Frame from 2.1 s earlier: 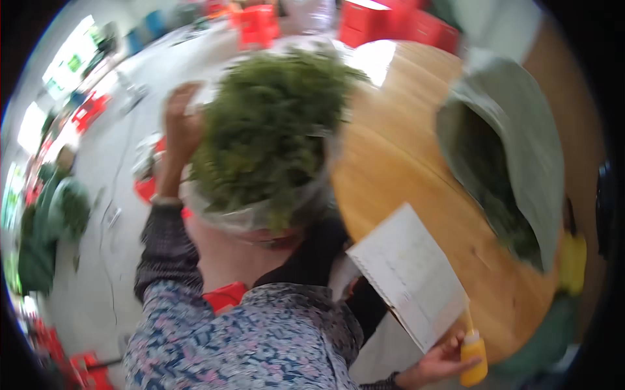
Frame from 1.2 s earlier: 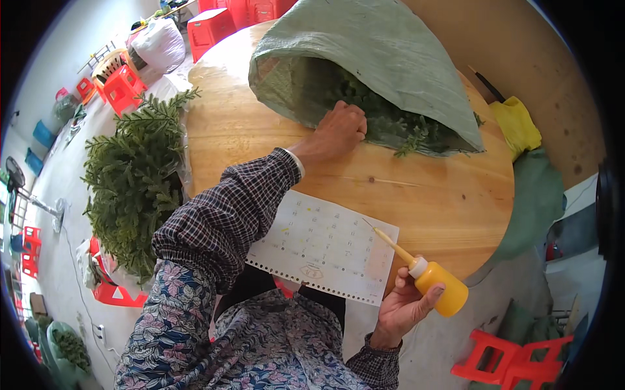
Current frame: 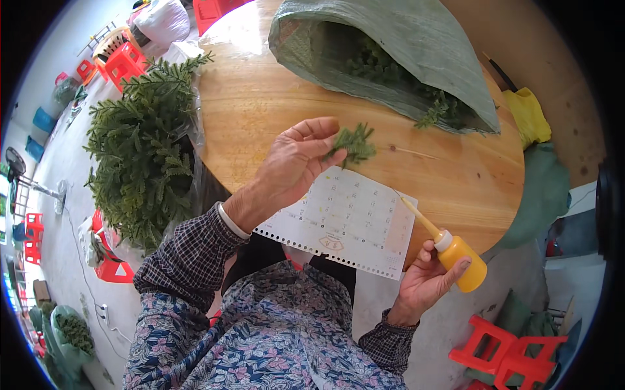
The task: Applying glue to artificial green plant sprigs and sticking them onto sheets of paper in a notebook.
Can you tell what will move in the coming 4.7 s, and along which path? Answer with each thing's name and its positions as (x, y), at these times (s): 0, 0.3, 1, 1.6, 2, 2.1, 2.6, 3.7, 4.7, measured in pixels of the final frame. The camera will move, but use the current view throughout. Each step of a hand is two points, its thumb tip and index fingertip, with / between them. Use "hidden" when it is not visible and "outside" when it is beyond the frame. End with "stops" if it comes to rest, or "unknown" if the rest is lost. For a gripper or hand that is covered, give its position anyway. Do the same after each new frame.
yellow glue squeeze bottle: (458, 259) (467, 249) (462, 199) (460, 215) (465, 243) (462, 245) (448, 251) (460, 250) (458, 237)
green artificial fir sprig: (346, 146) (363, 149) (361, 167) (367, 214) (362, 216) (356, 213) (342, 208) (357, 204) (370, 202)
small green artificial fir sprig: (360, 146) (382, 163) (398, 149) stops
left hand: (330, 143)/(335, 128) (340, 149)/(347, 134) (348, 177)/(355, 157) (346, 235)/(357, 217) (343, 237)/(358, 227) (336, 236)/(348, 224) (326, 232)/(336, 221) (335, 228)/(349, 204) (347, 222)/(361, 202)
right hand: (470, 263)/(455, 240) (479, 257)/(461, 222) (477, 193)/(442, 177) (474, 209)/(446, 198) (481, 242)/(456, 222) unknown

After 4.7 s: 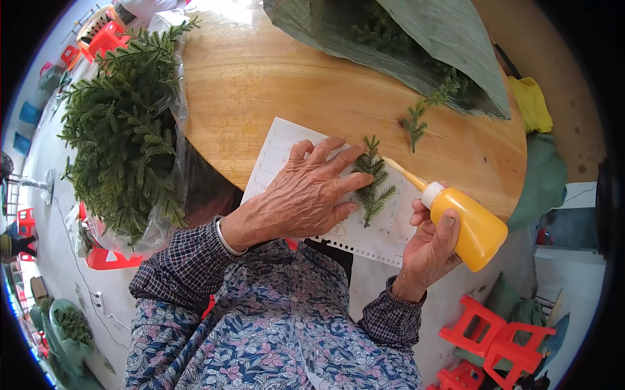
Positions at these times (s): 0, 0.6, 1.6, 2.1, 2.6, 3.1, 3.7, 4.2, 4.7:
yellow glue squeeze bottle: (465, 225) (461, 231) (460, 242) (461, 250) (460, 251) (459, 252) (463, 258) (465, 264) (470, 272)
right hand: (445, 209)/(466, 192) (439, 215)/(464, 196) (431, 224)/(462, 207) (432, 232)/(465, 214) (428, 234)/(463, 216) (427, 235)/(462, 215) (441, 244)/(467, 219) (441, 251)/(469, 223) (440, 255)/(474, 229)

